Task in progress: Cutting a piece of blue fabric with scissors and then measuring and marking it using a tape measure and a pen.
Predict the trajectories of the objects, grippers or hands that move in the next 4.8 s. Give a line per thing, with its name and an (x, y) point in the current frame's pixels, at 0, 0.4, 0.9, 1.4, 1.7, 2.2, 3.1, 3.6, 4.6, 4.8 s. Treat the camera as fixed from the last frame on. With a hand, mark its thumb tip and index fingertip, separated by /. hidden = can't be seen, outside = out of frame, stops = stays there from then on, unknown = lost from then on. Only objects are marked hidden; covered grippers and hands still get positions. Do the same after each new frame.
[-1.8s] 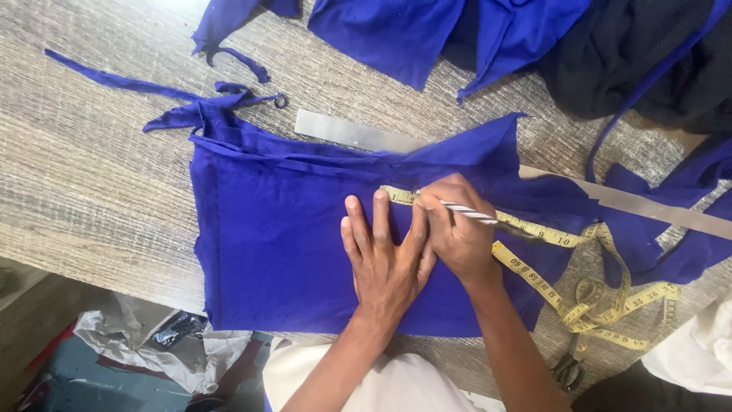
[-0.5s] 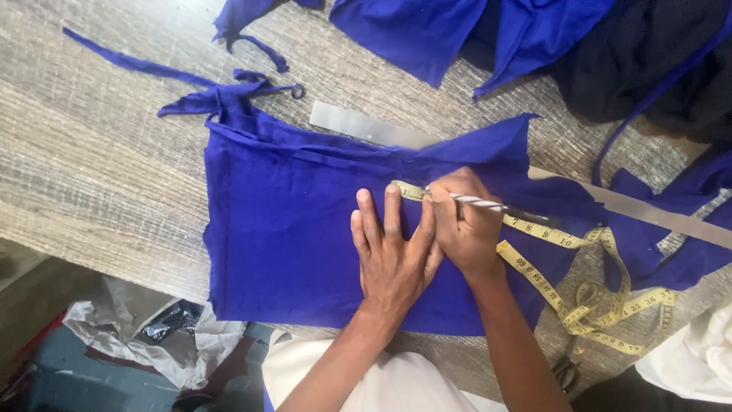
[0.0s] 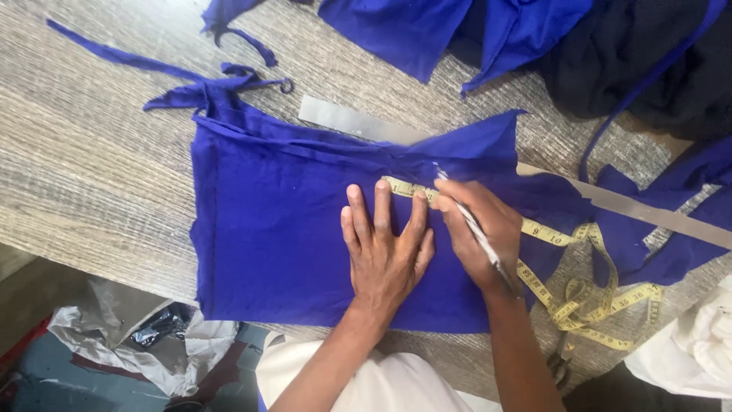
striped pen: (478, 233) (488, 197) (470, 250) (491, 250) (504, 257) (518, 259) (525, 259) (525, 239) (522, 221) (516, 220)
yellow tape measure: (554, 237) (554, 232) (563, 242) (579, 266) (594, 258) (608, 248) (609, 250) (588, 257) (582, 260) (582, 259)
left hand: (431, 229)/(424, 193) (433, 228)/(426, 192) (434, 233)/(426, 197) (464, 245)/(454, 209) (465, 244)/(457, 208) (465, 245)/(459, 209) (463, 244)/(459, 209) (467, 246)/(458, 214) (465, 242)/(461, 206) (464, 241)/(458, 206)
right hand: (442, 196)/(433, 186) (434, 177)/(423, 186) (450, 214)/(446, 206) (491, 223)/(485, 221) (507, 222)/(497, 230) (530, 222)/(515, 231) (534, 225)/(523, 227) (458, 218)/(452, 217) (471, 201)/(461, 200) (462, 201)/(455, 200)

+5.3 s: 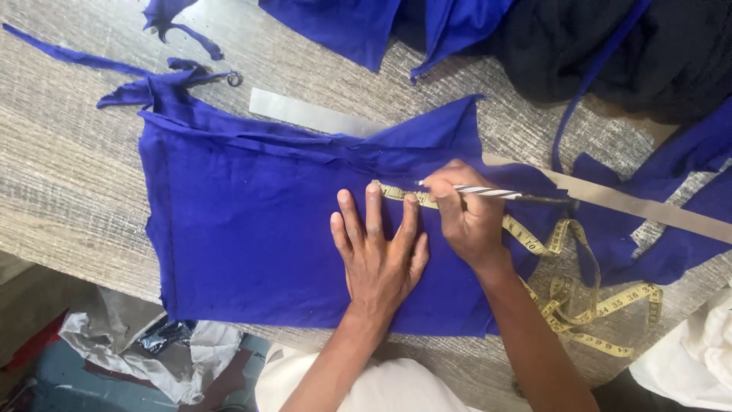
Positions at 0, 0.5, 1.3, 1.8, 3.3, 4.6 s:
striped pen: (494, 192) (473, 199) (473, 200) (485, 214) (473, 210) (438, 209)
left hand: (425, 235)/(417, 196) (426, 232)/(415, 195) (428, 232)/(417, 195) (427, 234)/(414, 195) (429, 234)/(414, 195) (454, 250)/(441, 214)
right hand: (437, 178)/(425, 185) (412, 185)/(408, 187) (413, 183)/(412, 189) (430, 190)/(416, 190) (416, 191)/(410, 193) (407, 182)/(409, 174)

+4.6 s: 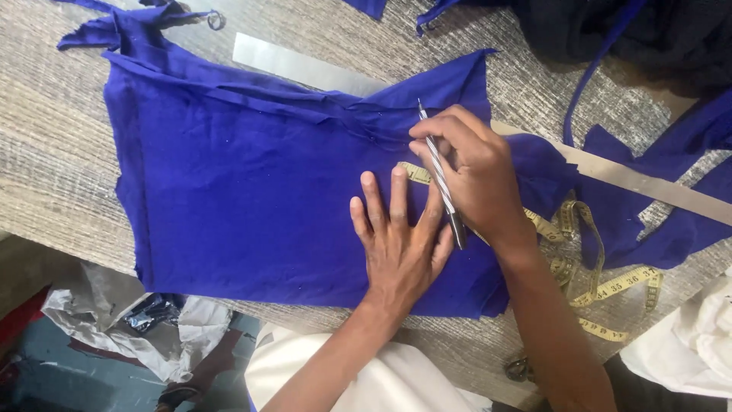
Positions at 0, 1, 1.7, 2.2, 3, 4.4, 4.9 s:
striped pen: (440, 174) (470, 164) (512, 187) (526, 196) (510, 199) (510, 193) (527, 201)
yellow tape measure: (552, 235) (548, 231) (555, 237) (563, 233) (561, 233) (563, 228) (568, 234)
right hand: (407, 144)/(410, 134) (407, 161)/(402, 159) (441, 175)/(435, 172) (456, 176)/(452, 171) (449, 176)/(443, 174) (444, 175)/(442, 171) (454, 179)/(449, 175)

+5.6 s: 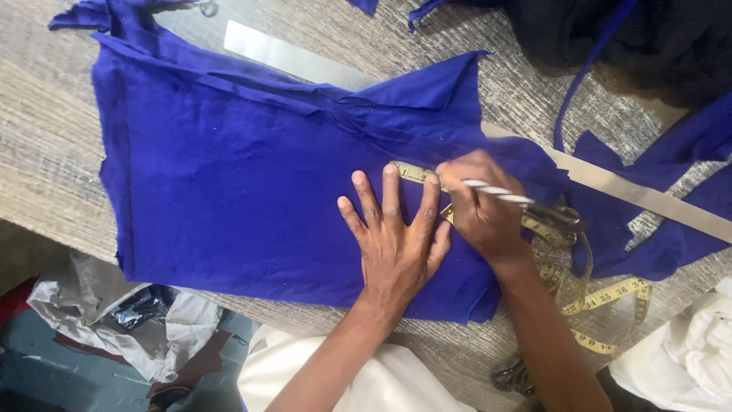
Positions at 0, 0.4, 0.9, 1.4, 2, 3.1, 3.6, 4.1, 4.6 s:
striped pen: (509, 197) (491, 199) (481, 227) (467, 185) (470, 175) (572, 243) (547, 203) (536, 209) (545, 203)
yellow tape measure: (552, 237) (554, 241) (567, 244) (566, 254) (573, 255) (536, 296) (574, 253) (569, 254) (567, 261)
left hand: (447, 221)/(437, 179) (446, 221)/(435, 181) (452, 225)/(452, 185) (459, 230)/(466, 196) (465, 231)/(469, 198) (462, 228)/(475, 191) stops
right hand: (442, 173)/(436, 170) (431, 175)/(428, 176) (461, 207)/(469, 198) (439, 163)/(445, 157) (444, 148)/(450, 146) (502, 192)/(491, 176) (477, 180)/(469, 180) stops

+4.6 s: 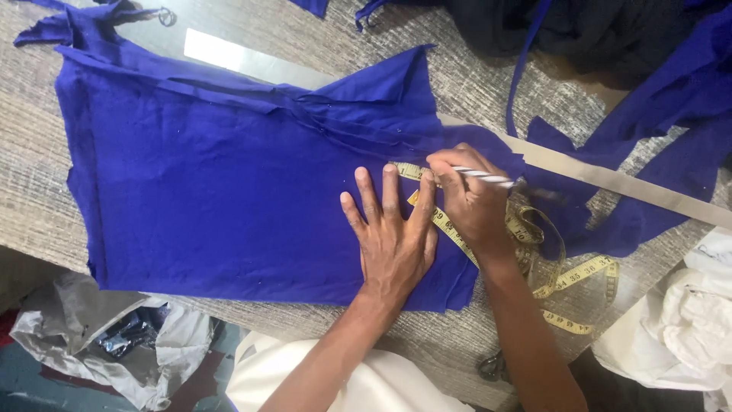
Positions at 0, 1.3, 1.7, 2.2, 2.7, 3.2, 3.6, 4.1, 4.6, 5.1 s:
striped pen: (494, 180) (470, 199) (477, 192) (488, 190) (488, 188) (514, 183) (568, 183) (545, 176) stops
yellow tape measure: (524, 236) (533, 240) (505, 282) (517, 284) (517, 282) (518, 281) (523, 282) (518, 276) stops
left hand: (427, 215)/(434, 175) (427, 217)/(434, 178) (444, 228)/(456, 188) (464, 231)/(471, 184) (468, 231)/(472, 184) (473, 227)/(475, 180) (474, 226)/(477, 177) (475, 224)/(476, 178) (470, 228)/(474, 179) (477, 222)/(476, 176)
right hand: (434, 160)/(427, 162) (439, 166)/(434, 157) (443, 152)/(445, 150) (453, 149)/(453, 145) (454, 147)/(455, 145) (481, 145)/(473, 129) (496, 170)/(485, 168) (487, 161)/(478, 169) (477, 163)/(473, 168) (486, 159)/(475, 159)

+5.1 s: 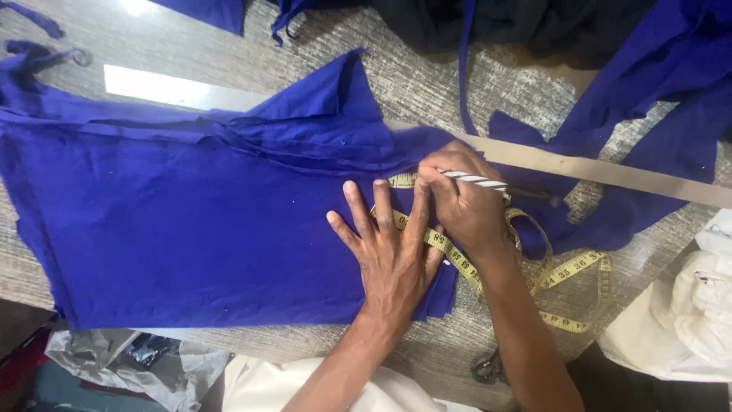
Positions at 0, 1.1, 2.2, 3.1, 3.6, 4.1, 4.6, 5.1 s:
striped pen: (489, 183) (532, 150) (557, 191) (549, 195) (533, 192) (529, 197) (538, 183) (541, 156)
yellow tape measure: (478, 284) (484, 284) (495, 283) (498, 281) (495, 277) (486, 271) stops
left hand: (439, 227)/(426, 181) (439, 227)/(430, 182) (453, 229)/(462, 182) (453, 229)/(457, 182) (456, 227)/(453, 180) stops
right hand: (424, 166)/(420, 164) (462, 146)/(449, 151) (482, 174)/(471, 172) (477, 172)/(466, 176) (467, 168)/(460, 171) (468, 167)/(461, 165) (478, 157)/(470, 156) (478, 145)/(466, 152)

